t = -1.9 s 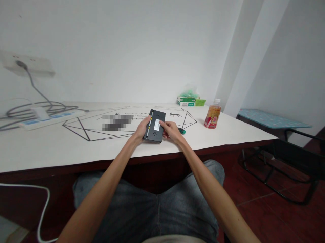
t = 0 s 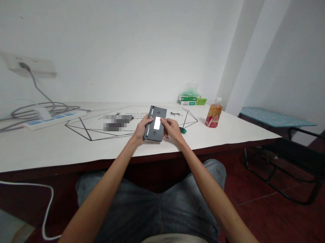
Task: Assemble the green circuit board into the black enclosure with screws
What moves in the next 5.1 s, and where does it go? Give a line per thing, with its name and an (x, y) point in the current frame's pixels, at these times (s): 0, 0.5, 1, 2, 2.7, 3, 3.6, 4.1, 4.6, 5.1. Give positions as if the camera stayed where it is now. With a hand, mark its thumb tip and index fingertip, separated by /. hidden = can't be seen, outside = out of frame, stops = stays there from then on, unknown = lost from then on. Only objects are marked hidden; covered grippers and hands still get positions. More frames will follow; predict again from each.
black enclosure with white label: (155, 124) (155, 125) (155, 125) (155, 127) (155, 125) (145, 128) (138, 130) (137, 130) stops
green and black screwdriver: (182, 130) (182, 130) (182, 130) (182, 130) (179, 128) (178, 128) (174, 128) stops
left hand: (154, 119)/(155, 116) (155, 119)/(155, 117) (160, 126)/(157, 118) (160, 128)/(162, 119) (158, 134)/(156, 116) (142, 135)/(148, 121) (140, 134)/(147, 125) (147, 129)/(150, 127) (157, 129)/(155, 128) (154, 128)/(155, 130)
right hand: (161, 118)/(165, 127) (160, 120)/(165, 128) (159, 122)/(167, 130) (165, 117)/(166, 125) (169, 115)/(172, 119) (175, 127)/(181, 127) (171, 128)/(173, 129) (169, 131)/(173, 134) (170, 129)/(172, 131) (170, 129)/(171, 132)

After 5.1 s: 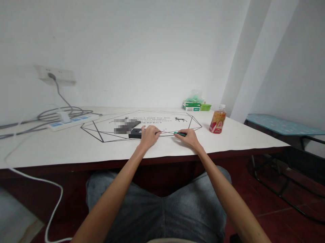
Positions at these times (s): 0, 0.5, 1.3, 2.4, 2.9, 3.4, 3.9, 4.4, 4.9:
left hand: (160, 132)/(161, 134) (159, 132)/(161, 134) (159, 132)/(162, 134) (150, 129)/(145, 130) (150, 129)/(146, 130) (151, 130)/(149, 129) stops
right hand: (175, 134)/(176, 136) (175, 134)/(177, 137) (175, 135)/(175, 134) (173, 137)/(175, 138) (173, 137)/(174, 137) (174, 136)/(176, 135) (177, 134)/(181, 134) (177, 130)/(183, 137) (179, 130)/(183, 138)

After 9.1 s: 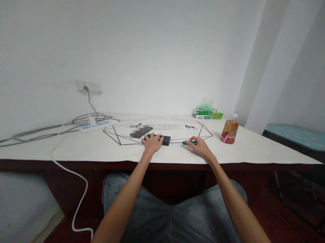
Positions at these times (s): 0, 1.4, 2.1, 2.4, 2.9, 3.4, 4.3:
left hand: (163, 137)/(161, 136) (163, 137)/(160, 135) (163, 136)/(161, 136) (166, 137)/(165, 137) (166, 136)/(165, 136) (168, 138)/(170, 138) (168, 138)/(169, 139)

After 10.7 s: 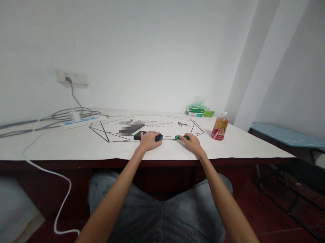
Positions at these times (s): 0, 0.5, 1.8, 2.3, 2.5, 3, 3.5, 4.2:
left hand: (161, 142)/(161, 135) (161, 142)/(161, 135) (161, 142)/(161, 135) (161, 142)/(161, 135) (161, 142)/(161, 135) (161, 142)/(162, 136) (153, 129)/(147, 130) (159, 137)/(157, 128)

